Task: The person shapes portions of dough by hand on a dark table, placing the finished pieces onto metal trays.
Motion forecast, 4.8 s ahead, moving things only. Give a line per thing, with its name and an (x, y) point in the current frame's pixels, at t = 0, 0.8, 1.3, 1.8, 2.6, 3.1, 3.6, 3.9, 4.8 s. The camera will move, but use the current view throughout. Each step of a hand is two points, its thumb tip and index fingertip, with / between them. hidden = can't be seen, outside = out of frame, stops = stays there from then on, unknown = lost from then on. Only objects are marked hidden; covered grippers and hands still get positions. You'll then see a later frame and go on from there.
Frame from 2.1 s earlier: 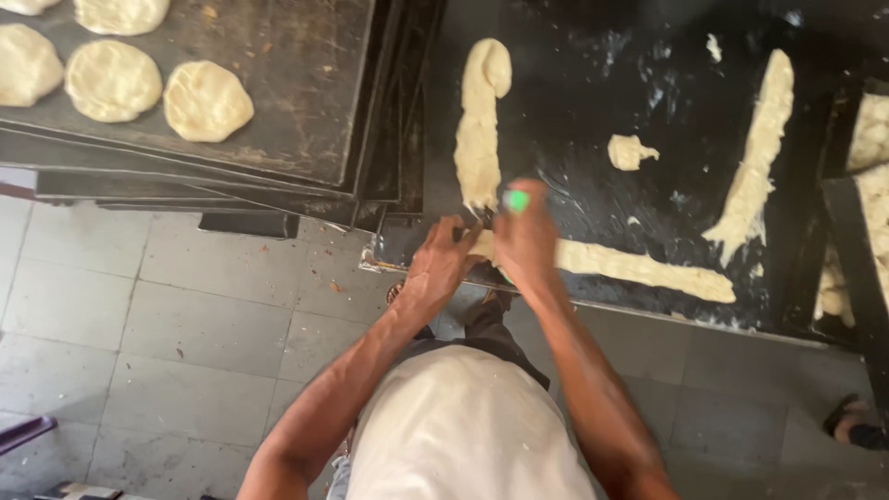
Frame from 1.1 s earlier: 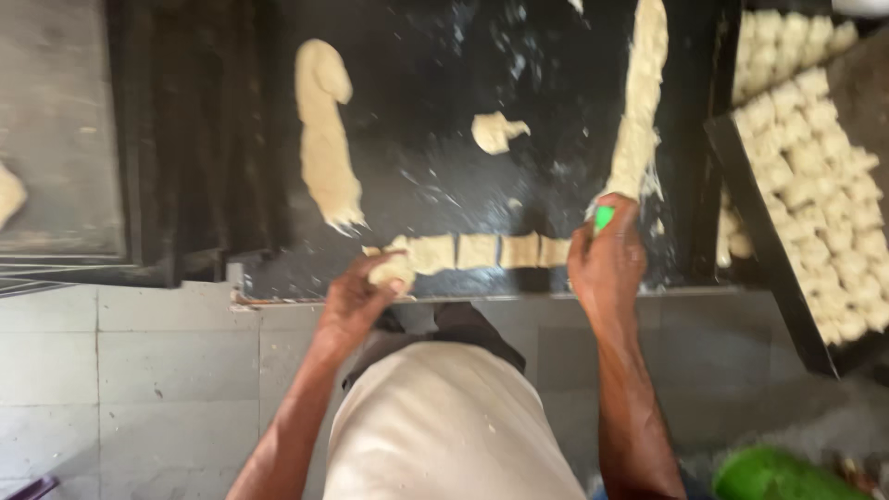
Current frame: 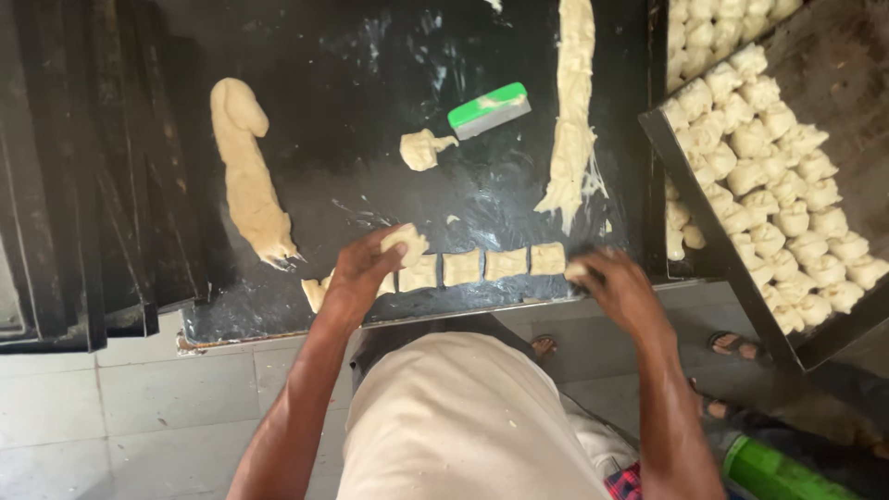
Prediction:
cut dough piece: (406, 244) (410, 280) (447, 230) (550, 241) (664, 142) (744, 73) stops
cut dough piece: (506, 262) (506, 262) (506, 262) (506, 262) (506, 262) (498, 258) (475, 174) (473, 216) (462, 263)
cut dough piece: (547, 258) (547, 258) (547, 258) (547, 258) (547, 258) (525, 258) (526, 259) (526, 260) hidden
left hand: (406, 250)/(408, 232) (387, 287)/(412, 263) (433, 247)/(438, 225) (568, 209)/(586, 210) (479, 193)/(488, 180) (488, 269)/(504, 253) (483, 177)/(480, 158) (474, 219)/(486, 200) (465, 280)/(476, 248)
right hand: (579, 274)/(574, 256) (398, 304)/(392, 285) (458, 328)/(450, 302) (583, 245)/(586, 218) (723, 127)/(744, 98) (511, 271)/(533, 252) (465, 229)/(461, 215) (522, 262)/(522, 239) (481, 270)/(479, 251)

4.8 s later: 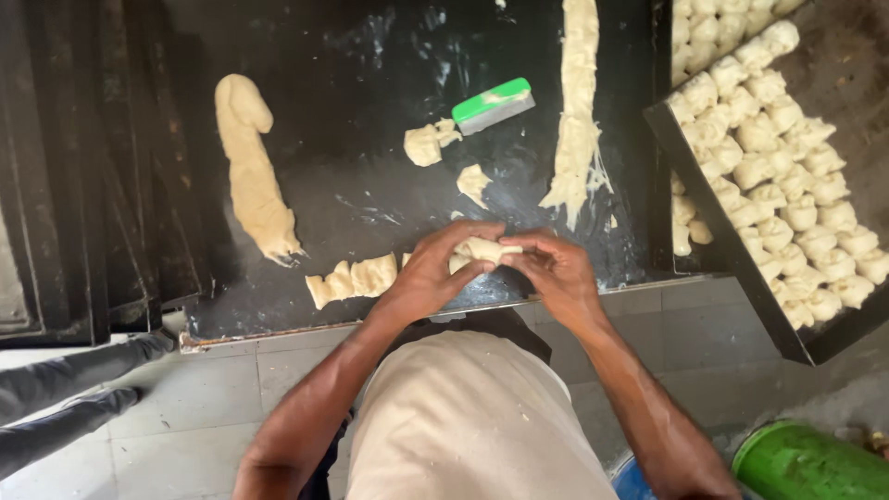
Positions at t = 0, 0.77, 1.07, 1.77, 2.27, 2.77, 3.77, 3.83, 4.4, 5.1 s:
cut dough piece: (485, 250) (627, 209) (863, 140) hidden hidden hidden hidden hidden hidden hidden
cut dough piece: (458, 264) (458, 264) (458, 264) (431, 215) (364, 260) (404, 284) (528, 241) (536, 220) outside hidden
cut dough piece: (408, 261) (408, 261) (408, 261) (408, 261) (408, 261) (408, 261) (408, 261) (408, 261) (399, 248) (388, 232)
left hand: (489, 268)/(499, 234) (589, 225)/(614, 202) (570, 167)/(597, 152) (415, 230)/(423, 219) (370, 270)/(372, 243) (419, 292)/(432, 265) (515, 243)/(522, 219) (523, 236)/(533, 219) (526, 160)/(543, 146) (383, 248)/(380, 224)
right hand: (505, 257)/(502, 237) (611, 227)/(621, 209) outside/(882, 109) (471, 187)/(466, 164) (420, 125)/(405, 106) (425, 287)/(423, 271) (537, 246)/(536, 219) (545, 247)/(544, 221) (832, 159)/(841, 140) (531, 232)/(537, 206)

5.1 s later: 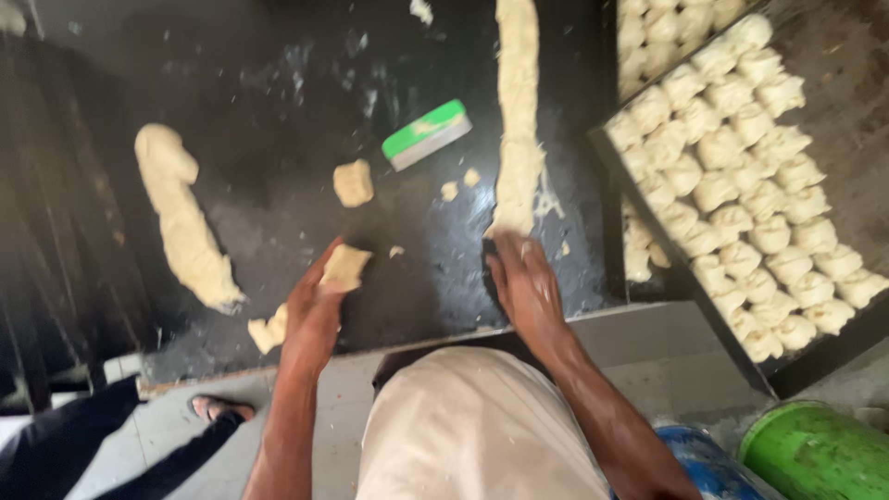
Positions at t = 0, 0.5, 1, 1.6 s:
cut dough piece: (343, 267) (414, 286) (397, 310) (431, 266)
left hand: (340, 284)/(341, 253) (407, 306)/(413, 275) (384, 329)/(411, 305) (424, 283)/(431, 259)
right hand: (495, 251)/(498, 224) (461, 325)/(450, 313) (394, 362)/(383, 342) (456, 373)/(439, 355)

